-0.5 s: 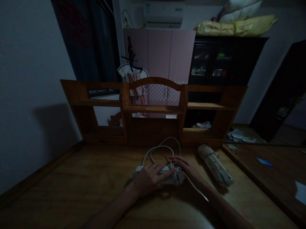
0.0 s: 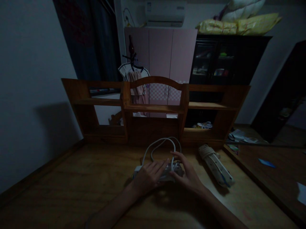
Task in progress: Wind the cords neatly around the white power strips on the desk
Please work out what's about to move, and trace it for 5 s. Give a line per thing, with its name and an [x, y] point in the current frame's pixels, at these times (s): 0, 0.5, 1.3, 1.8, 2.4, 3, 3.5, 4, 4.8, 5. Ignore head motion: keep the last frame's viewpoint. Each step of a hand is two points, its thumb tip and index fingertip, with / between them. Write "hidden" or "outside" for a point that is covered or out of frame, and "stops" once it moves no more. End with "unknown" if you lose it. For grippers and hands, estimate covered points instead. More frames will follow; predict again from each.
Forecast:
white power strip with cord: [160, 174] [159, 167] [159, 167] [154, 165] [154, 162] [153, 160] [153, 160] [154, 161] stops
left hand: [167, 183]/[169, 161] [164, 174]/[162, 153] [166, 177]/[168, 158] [162, 172]/[168, 157] [161, 169]/[161, 151] [159, 165]/[157, 147] [159, 165]/[157, 148] [160, 166]/[159, 149] [162, 168]/[161, 150] [162, 168]/[161, 150]
right hand: [172, 172]/[173, 153] [178, 165]/[178, 148] [185, 153]/[181, 154] [190, 151]/[190, 150] [190, 151]/[183, 149] [184, 161]/[182, 144] [184, 155]/[181, 150] [178, 162]/[175, 150] [177, 164]/[182, 151] [176, 164]/[183, 150]

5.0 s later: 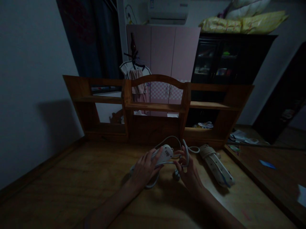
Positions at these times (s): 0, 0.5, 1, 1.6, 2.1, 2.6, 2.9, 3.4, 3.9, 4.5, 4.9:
white power strip with cord: [155, 160] [156, 162] [145, 152] [70, 145] [88, 173] [114, 182] [121, 187] [145, 163] [150, 172] [153, 178] [155, 182]
left hand: [162, 166]/[162, 149] [161, 169]/[159, 148] [144, 143]/[147, 139] [60, 122]/[85, 123] [108, 142]/[126, 143] [123, 150]/[139, 159] [131, 162]/[139, 166] [152, 164]/[145, 145] [157, 154]/[160, 159] [156, 161]/[164, 165] [160, 165]/[163, 161]
right hand: [177, 163]/[184, 149] [177, 163]/[183, 148] [172, 174]/[169, 159] [177, 164]/[172, 162] [246, 58]/[236, 63] [180, 134]/[179, 135] [172, 158]/[170, 158] [174, 138]/[159, 126] [182, 137]/[180, 137] [178, 140]/[176, 141] [172, 138]/[169, 138]

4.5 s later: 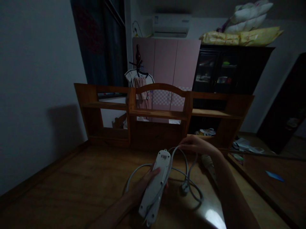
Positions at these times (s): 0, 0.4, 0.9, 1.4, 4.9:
white power strip with cord: [155, 186] [157, 190] [155, 194] [153, 188] [144, 167]
left hand: [159, 169]/[166, 173] [162, 173]/[165, 169] [160, 170]/[168, 177] [156, 165]/[165, 173] [145, 154]/[139, 146]
right hand: [180, 148]/[179, 149] [175, 145]/[172, 146] [170, 148]/[168, 149] [161, 153]/[160, 158] [153, 151]/[152, 141]

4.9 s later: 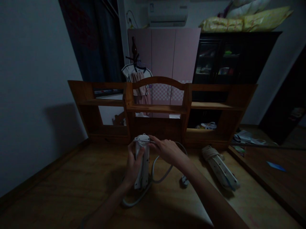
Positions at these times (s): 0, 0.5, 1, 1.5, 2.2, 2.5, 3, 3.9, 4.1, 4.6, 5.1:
white power strip with cord: [142, 162] [144, 162] [144, 163] [143, 162] [143, 163] [142, 161] [130, 154] [146, 169] [154, 167] [153, 163] [143, 155]
left hand: [143, 149]/[137, 142] [147, 152]/[142, 144] [146, 151]/[147, 149] [146, 150]/[137, 141] [147, 150]/[139, 139] [145, 149]/[141, 143] [132, 142]/[130, 141] [156, 166]/[154, 157] [159, 171]/[157, 161] [159, 169]/[153, 155] [150, 157]/[144, 148]
right hand: [150, 146]/[150, 136] [151, 145]/[157, 147] [147, 149]/[157, 148] [146, 148]/[157, 153] [146, 149]/[158, 152] [147, 147]/[158, 153] [163, 143]/[164, 146] [152, 158]/[155, 162] [155, 151]/[155, 152] [154, 144]/[159, 150] [153, 147]/[158, 153]

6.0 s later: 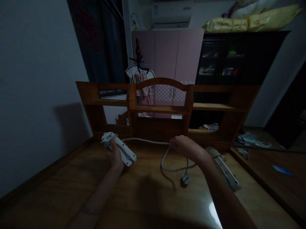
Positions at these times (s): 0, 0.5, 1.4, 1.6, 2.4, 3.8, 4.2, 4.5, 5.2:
white power strip with cord: [119, 149] [135, 156] [143, 162] [144, 163] [146, 161] [150, 151] [161, 162] [162, 167] [159, 163]
left hand: [115, 141]/[120, 141] [137, 143]/[139, 148] [146, 147]/[150, 153] unknown
right hand: [170, 145]/[170, 148] [181, 128]/[181, 127] [153, 152]/[155, 151] [151, 151]/[156, 150] [153, 147]/[158, 147] [155, 152]/[156, 154] [161, 156]/[162, 151] [164, 162]/[161, 153] [164, 149]/[164, 151]

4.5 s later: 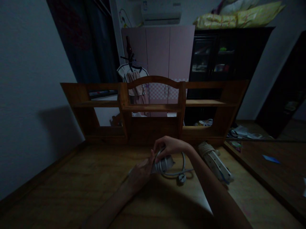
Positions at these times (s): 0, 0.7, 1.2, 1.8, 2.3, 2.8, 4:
white power strip with cord: [156, 167] [154, 163] [141, 152] [127, 145] [144, 152] [142, 163] [152, 159]
left hand: [152, 168]/[151, 152] [153, 168]/[154, 153] [145, 155]/[138, 144] [133, 147]/[124, 140] [142, 157]/[144, 144] [146, 162]/[152, 152] [153, 166]/[149, 151]
right hand: [158, 161]/[155, 153] [158, 149]/[158, 150] [157, 143]/[160, 149] unknown

